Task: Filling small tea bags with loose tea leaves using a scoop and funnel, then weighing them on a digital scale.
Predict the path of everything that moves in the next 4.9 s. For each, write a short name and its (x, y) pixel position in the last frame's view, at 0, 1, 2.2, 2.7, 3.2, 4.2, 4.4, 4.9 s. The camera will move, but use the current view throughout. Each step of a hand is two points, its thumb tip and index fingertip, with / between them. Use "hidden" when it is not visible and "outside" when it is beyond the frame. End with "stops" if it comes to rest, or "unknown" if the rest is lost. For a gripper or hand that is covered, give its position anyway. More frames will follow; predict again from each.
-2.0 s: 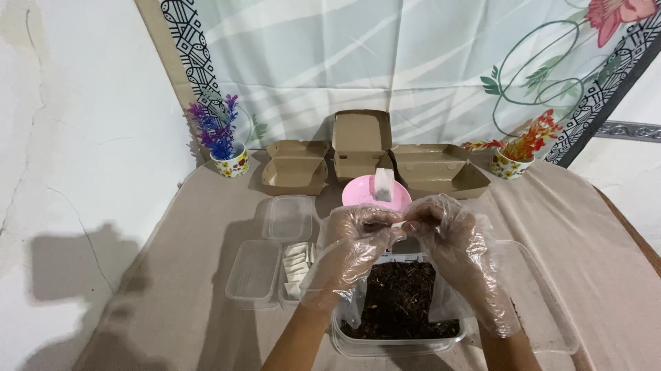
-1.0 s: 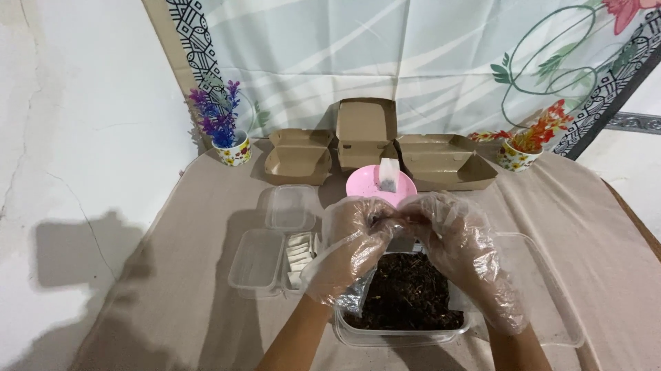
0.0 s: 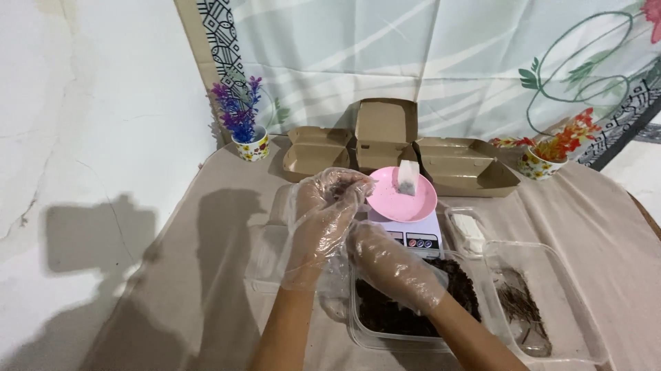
left hand: (366, 181)/(368, 181) (362, 180)/(368, 182) (403, 198)/(401, 206) (405, 203)/(410, 206) (408, 205)/(409, 208) (422, 205)/(416, 209) (419, 205)/(415, 207) (405, 202)/(406, 202)
right hand: (365, 234)/(378, 237) (360, 247)/(361, 255) (398, 295)/(377, 266) (379, 304)/(387, 293) (403, 268)/(400, 271) (419, 282)/(418, 283) (408, 294)/(407, 290) (400, 284)/(402, 290)

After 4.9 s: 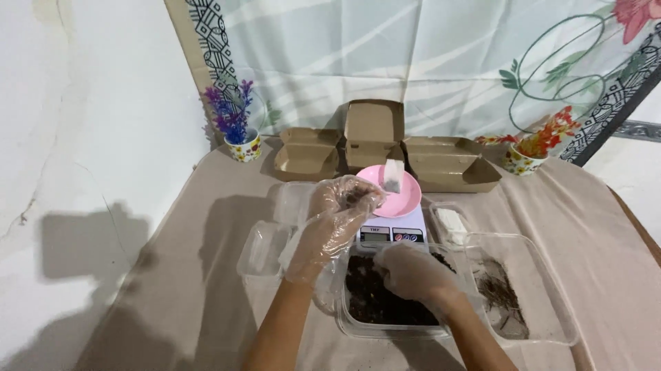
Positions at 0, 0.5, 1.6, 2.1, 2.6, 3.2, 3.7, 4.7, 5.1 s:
left hand: (381, 195)/(383, 196) (379, 194)/(385, 195) (387, 203)/(389, 206) (370, 226)/(369, 229) (360, 221)/(359, 228) (361, 229)/(361, 237) (358, 237)/(361, 241) (364, 220)/(361, 225) (365, 229)/(360, 231)
right hand: (386, 277)/(388, 282) (405, 269)/(386, 280) (387, 270)/(390, 272) (384, 273)/(381, 275) (386, 270)/(385, 275) (445, 264)/(440, 266) (503, 267)/(501, 271) (407, 267)/(405, 272) (402, 272)/(404, 277)

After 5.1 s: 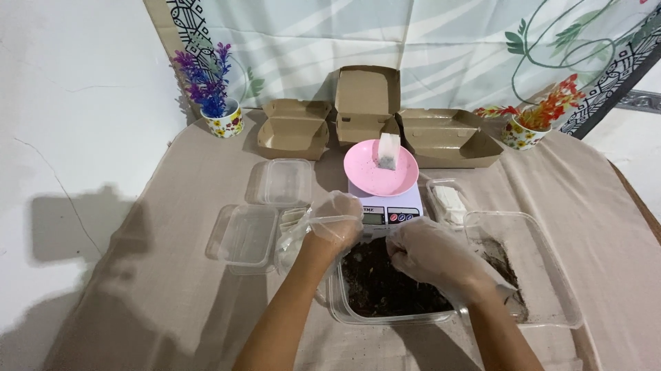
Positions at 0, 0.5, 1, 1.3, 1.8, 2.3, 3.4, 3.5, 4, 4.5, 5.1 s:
left hand: (356, 211)/(352, 213) (355, 216)/(351, 214) (348, 218)/(351, 226) (349, 215)/(350, 225) (346, 220)/(348, 223) (356, 212)/(348, 218) (345, 219)/(349, 224) (349, 218)/(349, 223) (346, 216)/(349, 225) (344, 215)/(347, 222) (353, 215)/(347, 220)
right hand: (398, 259)/(400, 264) (399, 256)/(396, 260) (521, 248)/(527, 251) (509, 243)/(509, 249) (385, 269)/(372, 274) (395, 259)/(401, 258) (383, 263)/(381, 269) (380, 263)/(379, 266) (396, 262)/(375, 276) (480, 247)/(480, 251) (401, 270)/(389, 253)

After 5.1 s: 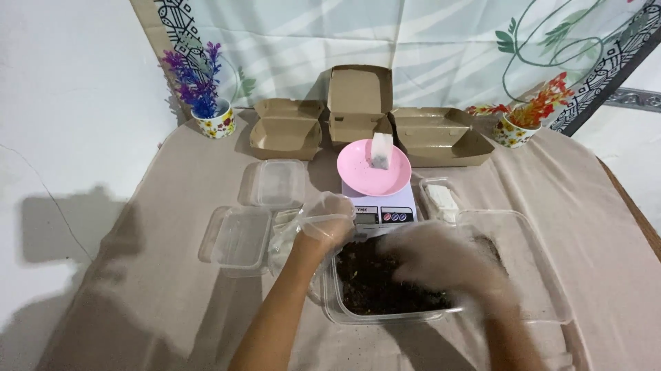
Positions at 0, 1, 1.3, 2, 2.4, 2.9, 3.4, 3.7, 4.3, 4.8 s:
left hand: (349, 216)/(342, 221) (348, 214)/(345, 221) (344, 218)/(343, 221) (338, 224)/(342, 228) (347, 213)/(343, 221) (347, 199)/(338, 203) (343, 197)/(337, 200) (341, 198)/(337, 202) (339, 209)/(338, 212) (339, 221)/(342, 225)
right hand: (398, 271)/(385, 254) (377, 263)/(379, 261) (349, 283)/(354, 257) (373, 252)/(367, 255) (367, 275)/(361, 264) (393, 255)/(381, 254) (363, 260)/(363, 261) (368, 260)/(368, 261) (376, 253)/(374, 264) (376, 245)/(372, 260)

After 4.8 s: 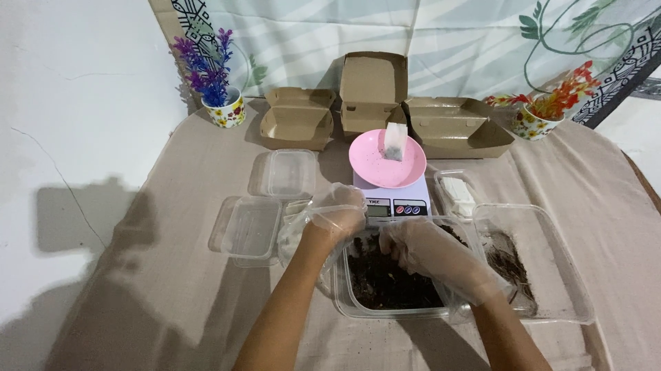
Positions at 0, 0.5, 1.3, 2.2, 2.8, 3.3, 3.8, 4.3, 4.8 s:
left hand: (350, 215)/(353, 220) (361, 207)/(355, 212) (363, 206)/(355, 217) (350, 219)/(356, 224) (352, 220)/(356, 223) (360, 217)/(357, 223) (359, 210)/(356, 218) (363, 210)/(357, 219) (364, 208)/(359, 215)
right hand: (389, 242)/(385, 256) (378, 253)/(376, 254) (387, 246)/(376, 255) (486, 230)/(480, 227) (455, 245)/(445, 238) (379, 263)/(381, 250) (360, 276)/(361, 253) (379, 239)/(383, 247) (403, 267)/(402, 259)

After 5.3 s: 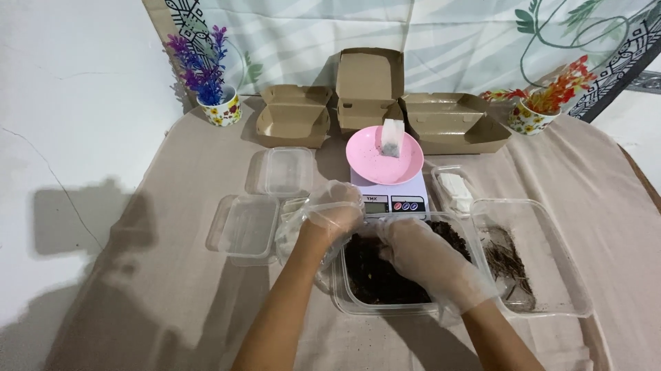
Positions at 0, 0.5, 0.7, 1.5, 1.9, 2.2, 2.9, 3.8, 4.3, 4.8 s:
clear plastic tub of loose tea leaves: (408, 261) (408, 262) (407, 262) (407, 265) (414, 274) stops
left hand: (356, 204)/(352, 214) (353, 212)/(352, 215) (356, 205)/(351, 207) (364, 210)/(356, 215) (380, 214)/(373, 216) (403, 239)/(410, 249) (419, 263)/(455, 303) (409, 221)/(410, 226) (399, 223)/(406, 227) (399, 221)/(405, 226)
right hand: (356, 255)/(366, 248) (395, 239)/(376, 239) (376, 252)/(388, 251) (393, 255)/(379, 257) (421, 207)/(399, 205) (449, 285)/(409, 185) (406, 240)/(386, 249) (453, 182)/(461, 181) (448, 196)/(447, 188) (447, 199)/(447, 185)

